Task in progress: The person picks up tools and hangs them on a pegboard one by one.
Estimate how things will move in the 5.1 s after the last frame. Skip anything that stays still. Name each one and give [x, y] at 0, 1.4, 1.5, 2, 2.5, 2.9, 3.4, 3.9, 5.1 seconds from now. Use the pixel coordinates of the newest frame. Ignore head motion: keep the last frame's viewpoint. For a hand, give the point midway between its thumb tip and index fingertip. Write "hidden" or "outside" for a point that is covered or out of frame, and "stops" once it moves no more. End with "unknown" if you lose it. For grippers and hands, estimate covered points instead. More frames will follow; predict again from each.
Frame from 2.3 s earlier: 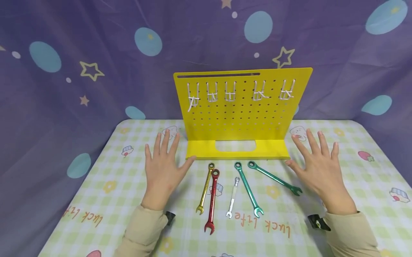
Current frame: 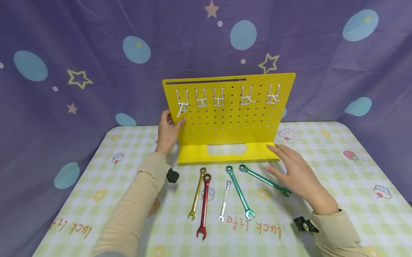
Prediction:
green combination wrench: [265, 180] [262, 178] [261, 178] [257, 177] [259, 170] [265, 157] [273, 142] [282, 133] [284, 125]
right hand: [262, 156] [258, 181] [257, 181] [255, 181] [256, 172] [262, 159] [270, 144] [276, 132] [278, 122]

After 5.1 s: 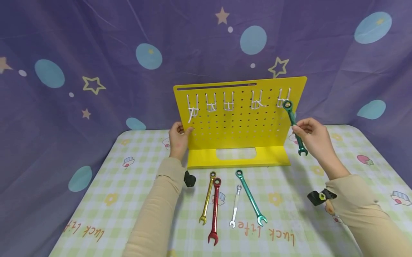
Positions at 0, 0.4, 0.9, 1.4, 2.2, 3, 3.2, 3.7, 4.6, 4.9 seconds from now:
green combination wrench: [295, 128] [292, 125] [289, 124] [285, 123] [278, 119] stops
right hand: [289, 126] [285, 123] [283, 122] [280, 121] [275, 127] [254, 158] [250, 166] [243, 184] [243, 192] [244, 194]

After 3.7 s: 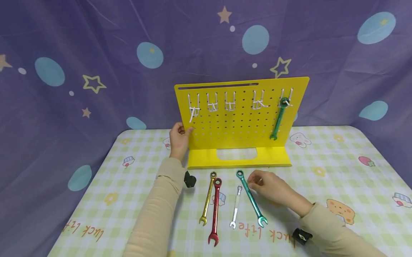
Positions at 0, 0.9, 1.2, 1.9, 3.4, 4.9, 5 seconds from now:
green combination wrench: [251, 198] [252, 198] [254, 198] [255, 193] [253, 159] [271, 132] [271, 132]
right hand: [244, 184] [244, 193] [244, 195] [246, 189] [245, 157] [264, 129] [264, 128]

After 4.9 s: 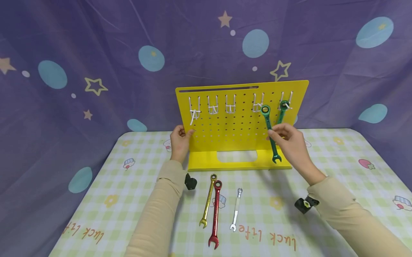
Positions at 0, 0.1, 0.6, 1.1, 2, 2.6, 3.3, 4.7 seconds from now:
green combination wrench: [271, 134] [271, 134] [270, 132] [264, 129] [256, 123] stops
left hand: [186, 129] [186, 129] [187, 129] [186, 129] [186, 129] [186, 129] [187, 128] [219, 183]
right hand: [264, 131] [264, 130] [263, 129] [258, 126] [268, 130] [288, 124] [288, 115] [286, 118]

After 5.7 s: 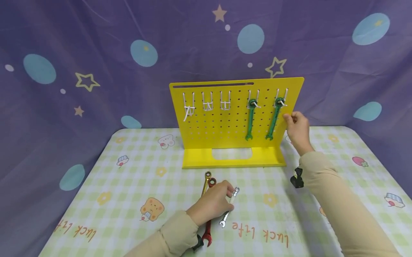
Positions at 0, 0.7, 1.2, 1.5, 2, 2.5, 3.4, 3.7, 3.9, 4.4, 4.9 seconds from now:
small silver wrench: [230, 206] [231, 202] [232, 191] [232, 180] [235, 162] [231, 136] [224, 124] [225, 122] [225, 121] stops
left hand: [229, 200] [229, 201] [230, 191] [231, 180] [233, 160] [228, 135] [221, 120] [221, 118] stops

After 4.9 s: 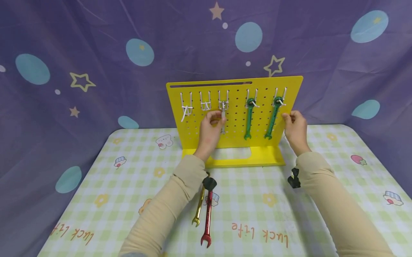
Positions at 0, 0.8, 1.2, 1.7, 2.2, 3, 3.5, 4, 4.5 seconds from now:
left hand: [220, 115] [215, 129] [214, 148] [212, 175] [208, 191] [210, 195] [211, 196] stops

